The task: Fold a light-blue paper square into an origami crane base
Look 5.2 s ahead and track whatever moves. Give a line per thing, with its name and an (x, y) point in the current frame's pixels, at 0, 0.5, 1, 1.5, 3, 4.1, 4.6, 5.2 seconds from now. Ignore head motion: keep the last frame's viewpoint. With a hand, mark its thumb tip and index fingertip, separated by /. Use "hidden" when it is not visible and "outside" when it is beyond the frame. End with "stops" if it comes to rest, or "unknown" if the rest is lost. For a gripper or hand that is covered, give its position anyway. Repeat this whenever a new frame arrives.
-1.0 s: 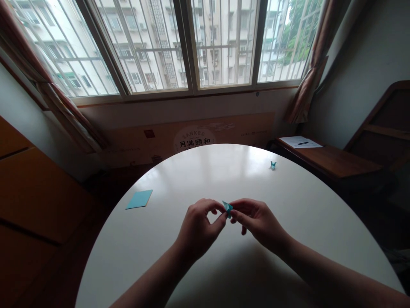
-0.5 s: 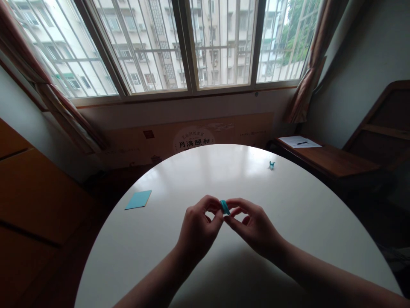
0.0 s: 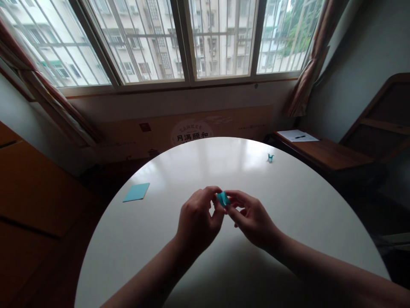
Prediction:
left hand: (216, 203)/(221, 196) (227, 205)/(230, 199) (225, 203)/(227, 200) (219, 204)/(224, 194) (227, 199)/(218, 199) (228, 197)/(225, 201) (228, 200)/(223, 200) (222, 201)/(223, 196)

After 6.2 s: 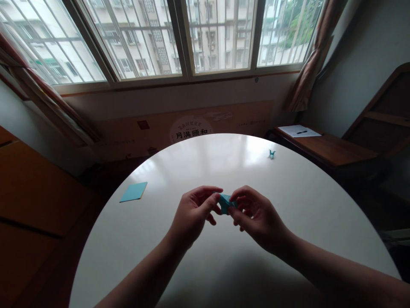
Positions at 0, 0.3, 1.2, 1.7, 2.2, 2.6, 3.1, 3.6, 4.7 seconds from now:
left hand: (223, 195)/(223, 193) (228, 201)/(226, 195) (225, 205)/(222, 205) (221, 201)/(221, 194) (215, 190)/(214, 191) (222, 197)/(220, 196) (222, 202)/(222, 199) (218, 191)/(220, 198) (223, 197)/(224, 200)
right hand: (228, 212)/(230, 206) (230, 212)/(226, 206) (232, 205)/(229, 203) (229, 205)/(229, 191) (232, 200)/(233, 187) (229, 205)/(232, 196) (231, 209)/(228, 200) stops

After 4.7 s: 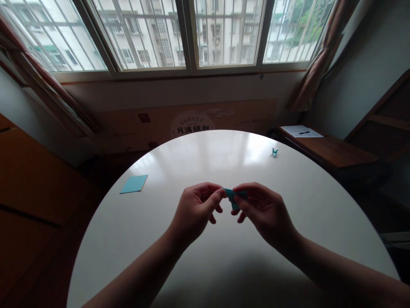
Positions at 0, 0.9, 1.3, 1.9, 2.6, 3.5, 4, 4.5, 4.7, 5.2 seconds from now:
folded light-blue origami paper: (233, 198) (230, 200) (229, 202) (231, 206) (229, 203) (229, 201) (228, 202) (230, 208) (229, 210) (231, 204)
left hand: (226, 191)/(227, 195) (228, 192)/(226, 200) (232, 197)/(229, 201) (235, 201)/(232, 203) (226, 191)/(221, 200) (227, 190)/(228, 193) (228, 191)/(226, 195) (230, 195)/(229, 199) stops
right hand: (233, 201)/(232, 193) (229, 200)/(229, 194) (228, 202)/(228, 204) (230, 201)/(232, 203) (229, 199)/(228, 199) (228, 200)/(228, 208) (228, 201)/(226, 200) (227, 203)/(226, 207) (227, 205)/(226, 208) (230, 200)/(228, 203)

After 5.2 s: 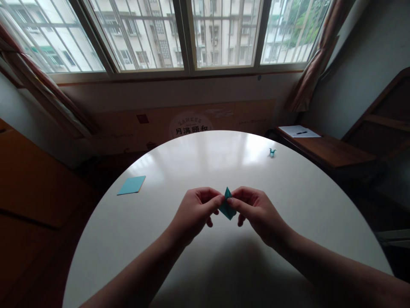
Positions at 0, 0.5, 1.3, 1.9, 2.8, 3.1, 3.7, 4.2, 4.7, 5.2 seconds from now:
folded light-blue origami paper: (227, 204) (231, 208) (229, 203) (227, 197) (223, 190) (226, 201) stops
left hand: (228, 198)/(226, 203) (230, 202)/(229, 207) (230, 201)/(228, 211) (226, 194)/(222, 197) (223, 191)/(227, 194) (228, 199)/(229, 205) (227, 196)/(225, 206) (225, 199)/(224, 202) (226, 197)/(224, 206) (225, 196)/(225, 200)
right hand: (226, 201)/(225, 204) (230, 195)/(229, 199) (231, 191)/(228, 191) (226, 201)/(228, 204) (227, 202)/(231, 194) (227, 197)/(230, 195) (228, 206)/(228, 201) (226, 208)/(227, 203) (226, 206)/(228, 203) (229, 198)/(226, 200)

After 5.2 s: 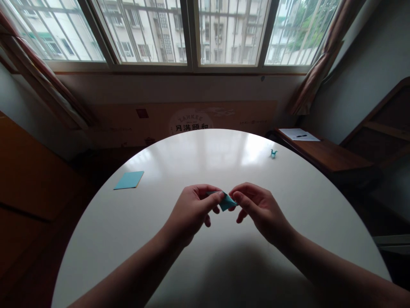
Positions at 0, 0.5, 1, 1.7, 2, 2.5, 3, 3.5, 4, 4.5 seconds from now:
folded light-blue origami paper: (226, 202) (224, 205) (223, 205) (224, 201) (221, 201) (220, 200) (221, 201) (225, 211) (228, 193) (233, 193)
left hand: (228, 195)/(227, 199) (228, 198)/(225, 204) (228, 200)/(226, 203) (230, 195)/(228, 203) (229, 194)/(226, 201) (226, 192)/(223, 198) (228, 195)/(224, 202) (235, 207)/(221, 188) (228, 198)/(220, 198) (231, 197)/(229, 197)
right hand: (232, 197)/(228, 199) (228, 201)/(227, 208) (227, 202)/(227, 208) (230, 198)/(230, 202) (227, 204)/(228, 208) (226, 204)/(225, 208) (226, 203)/(223, 203) (226, 205)/(225, 211) (233, 192)/(227, 197) (233, 194)/(231, 200)

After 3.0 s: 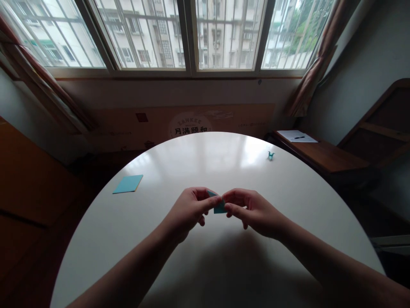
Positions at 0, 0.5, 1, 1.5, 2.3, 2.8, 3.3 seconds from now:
folded light-blue origami paper: (218, 204) (222, 213) (225, 196) stops
left hand: (225, 198)/(222, 204) (232, 209)/(219, 191) (225, 201)/(218, 200) (228, 200)/(226, 199) (226, 194)/(222, 200) (231, 202)/(230, 198) (229, 195)/(227, 201)
right hand: (223, 205)/(221, 205) (223, 207)/(223, 213) (230, 195)/(225, 199) (230, 197)/(229, 202) (229, 200)/(223, 198) (231, 196)/(231, 202) (229, 198)/(228, 204)

